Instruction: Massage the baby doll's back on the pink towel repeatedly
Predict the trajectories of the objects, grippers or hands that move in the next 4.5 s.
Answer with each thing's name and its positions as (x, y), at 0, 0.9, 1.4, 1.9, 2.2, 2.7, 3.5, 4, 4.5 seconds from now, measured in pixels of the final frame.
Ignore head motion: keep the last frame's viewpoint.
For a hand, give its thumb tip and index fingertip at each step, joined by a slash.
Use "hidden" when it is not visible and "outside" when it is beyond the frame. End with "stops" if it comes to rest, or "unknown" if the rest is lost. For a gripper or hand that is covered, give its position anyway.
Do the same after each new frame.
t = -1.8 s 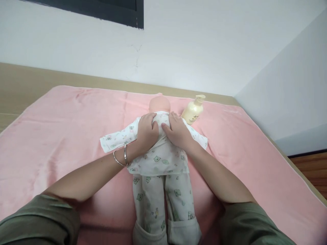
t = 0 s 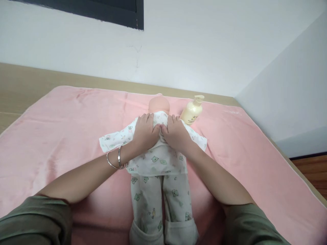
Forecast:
left hand: (157, 123)/(156, 118) (155, 124)/(156, 121) (153, 119)/(153, 117) (155, 122)/(154, 117) (155, 122)/(153, 116) (156, 121)/(154, 116) (158, 127)/(158, 122) (160, 128)/(159, 120) (157, 128)/(158, 124)
right hand: (162, 125)/(166, 118) (162, 124)/(165, 120) (159, 127)/(161, 118) (160, 126)/(162, 118) (163, 121)/(164, 119) (162, 121)/(166, 116) (163, 118)/(165, 119) (164, 117)/(165, 120) (162, 123)/(162, 122)

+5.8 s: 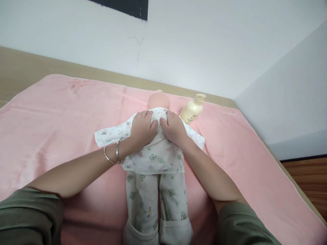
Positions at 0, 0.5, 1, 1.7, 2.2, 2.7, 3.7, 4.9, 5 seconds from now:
left hand: (154, 119)/(155, 120) (154, 120)/(155, 117) (152, 117)/(153, 122) (153, 121)/(154, 121) (157, 126)/(157, 116) (154, 120)/(155, 116) (153, 117)/(154, 113) (153, 122)/(155, 113) (154, 121)/(155, 113)
right hand: (162, 117)/(163, 117) (161, 118)/(163, 116) (158, 125)/(162, 113) (161, 123)/(163, 116) (164, 116)/(165, 112) (164, 119)/(158, 114) (163, 119)/(163, 114) (163, 120)/(162, 108) (164, 119)/(163, 105)

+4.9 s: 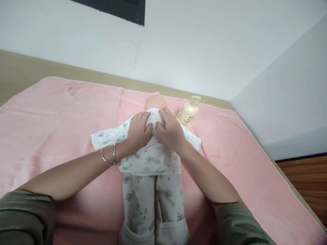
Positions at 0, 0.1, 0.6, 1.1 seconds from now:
left hand: (150, 123)/(152, 115) (151, 122)/(152, 114) (150, 104)/(154, 100) (182, 80)/(196, 88)
right hand: (159, 121)/(159, 110) (160, 121)/(160, 106) (201, 107)/(195, 86) (193, 100)/(191, 93)

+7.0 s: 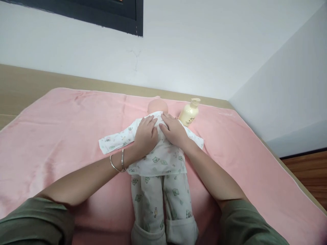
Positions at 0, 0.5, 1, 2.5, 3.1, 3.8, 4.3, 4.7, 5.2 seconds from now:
left hand: (154, 126)/(158, 118) (154, 126)/(155, 118) (153, 125)/(156, 120) (155, 125)/(157, 124) (154, 125)/(155, 125) (153, 124)/(155, 126) (154, 124)/(156, 124) stops
right hand: (161, 124)/(160, 115) (161, 123)/(161, 113) (159, 128)/(155, 116) (159, 129)/(163, 118) (160, 126)/(164, 117) (159, 130)/(161, 120) (163, 121)/(163, 119) (163, 121)/(163, 120) (162, 126)/(158, 123)

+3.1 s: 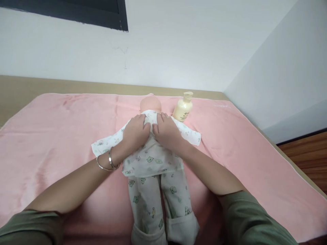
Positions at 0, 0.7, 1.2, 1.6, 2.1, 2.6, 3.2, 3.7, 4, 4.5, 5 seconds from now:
left hand: (147, 124)/(149, 123) (146, 123)/(148, 125) (147, 123)/(150, 122) (147, 122)/(149, 122) (149, 127)/(151, 123) (147, 125)/(149, 124) (148, 125)/(150, 122) (150, 127)/(151, 119) (148, 123)/(149, 118) (148, 125)/(150, 120) (147, 124)/(148, 116)
right hand: (153, 124)/(157, 114) (152, 128)/(155, 118) (156, 119)/(156, 117) (156, 119)/(157, 118) (156, 124)/(152, 121) (154, 127)/(153, 120) (155, 122)/(157, 118) (155, 118)/(156, 116) (155, 124)/(153, 121) (155, 122)/(156, 114) (156, 120)/(157, 112)

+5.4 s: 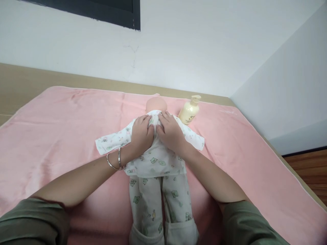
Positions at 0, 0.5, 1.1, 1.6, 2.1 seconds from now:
left hand: (150, 124)/(153, 117) (153, 125)/(153, 117) (154, 123)/(157, 117) (186, 89)/(188, 95) (176, 86)/(182, 94)
right hand: (159, 124)/(157, 114) (161, 123)/(158, 111) (159, 133)/(154, 121) (200, 97)/(203, 82) (187, 99)/(192, 94)

